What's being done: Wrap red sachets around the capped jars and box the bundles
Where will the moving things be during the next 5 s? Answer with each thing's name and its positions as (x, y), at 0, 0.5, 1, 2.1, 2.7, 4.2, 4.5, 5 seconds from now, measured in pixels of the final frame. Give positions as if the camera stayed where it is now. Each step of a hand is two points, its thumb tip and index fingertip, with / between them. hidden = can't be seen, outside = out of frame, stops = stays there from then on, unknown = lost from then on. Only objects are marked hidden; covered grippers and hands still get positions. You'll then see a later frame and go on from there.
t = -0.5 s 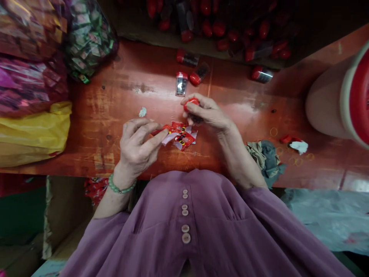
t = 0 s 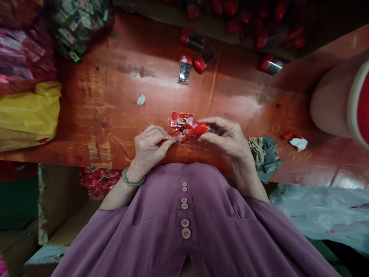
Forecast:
clear jar with red cap: (206, 129) (196, 147) (194, 149) (190, 153) (190, 152) (184, 142) (183, 138) (178, 137)
red printed sachet: (175, 136) (181, 148) (179, 149) (178, 155) (171, 149) (167, 131) (166, 126) (158, 129)
left hand: (178, 138)/(172, 143) (185, 149)/(181, 149) (188, 151)/(188, 151) (183, 150)/(185, 152) (180, 155)/(180, 155) (178, 139)/(178, 139) (179, 136)/(176, 132) (173, 131)/(171, 130)
right hand: (199, 137)/(195, 123) (190, 155)/(182, 145) (190, 159)/(183, 154) (181, 143)/(186, 147) (183, 161)/(178, 145) (182, 148)/(177, 133) (180, 145)/(177, 128) (183, 139)/(179, 134)

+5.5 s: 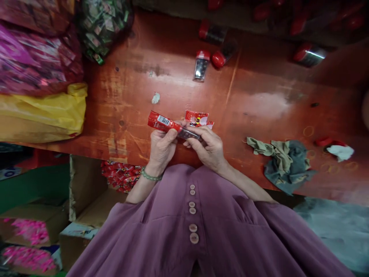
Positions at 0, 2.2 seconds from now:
left hand: (177, 128)/(180, 125) (115, 180)/(107, 174)
right hand: (189, 139)/(184, 130) (199, 133)/(202, 135)

